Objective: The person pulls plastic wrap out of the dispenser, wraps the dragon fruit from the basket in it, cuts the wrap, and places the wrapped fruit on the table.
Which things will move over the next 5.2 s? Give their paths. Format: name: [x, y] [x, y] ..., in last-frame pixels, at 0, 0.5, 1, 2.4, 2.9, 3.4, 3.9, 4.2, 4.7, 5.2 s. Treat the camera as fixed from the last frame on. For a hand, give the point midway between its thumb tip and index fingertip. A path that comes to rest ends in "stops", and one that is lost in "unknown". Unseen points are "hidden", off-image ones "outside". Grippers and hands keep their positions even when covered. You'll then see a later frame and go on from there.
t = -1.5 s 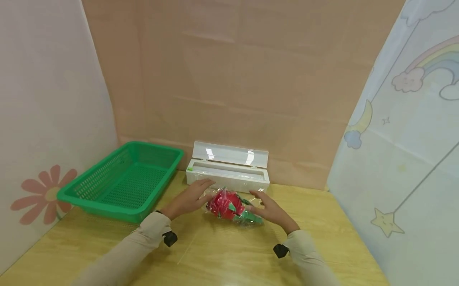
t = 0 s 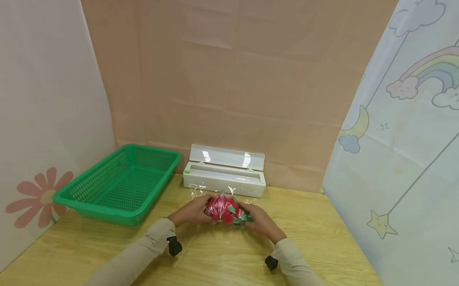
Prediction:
clear plastic wrap sheet: [224, 206] [226, 213] [227, 216] [230, 216] [228, 216] stops
left hand: [219, 213] [216, 217] [213, 219] [215, 204] [213, 199] [213, 206] [209, 198] [207, 202] [210, 207] [204, 205]
right hand: [245, 215] [245, 218] [247, 218] [264, 205] [252, 212] [240, 218] stops

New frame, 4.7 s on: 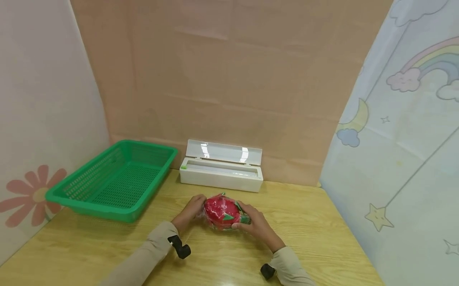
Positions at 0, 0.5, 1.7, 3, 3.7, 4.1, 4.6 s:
left hand: [207, 204] [201, 202] [210, 202] [221, 196] stops
right hand: [238, 215] [239, 215] [239, 216] [255, 200] [257, 196] [257, 199] [261, 198]

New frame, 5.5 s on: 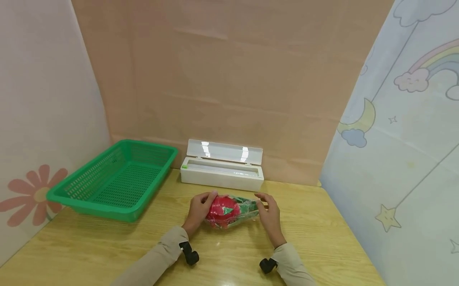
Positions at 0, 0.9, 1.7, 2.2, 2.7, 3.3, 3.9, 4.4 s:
right hand: [258, 199] [261, 200] [254, 208] [263, 213] [261, 213] [267, 205] [262, 208] [256, 213]

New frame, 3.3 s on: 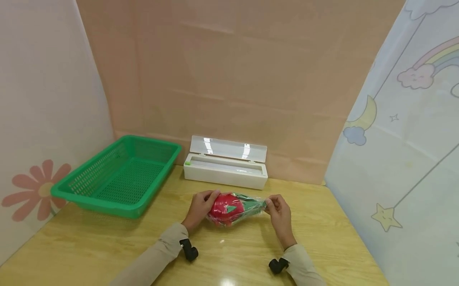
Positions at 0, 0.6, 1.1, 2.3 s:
right hand: [271, 202] [266, 205] [260, 210] [260, 206]

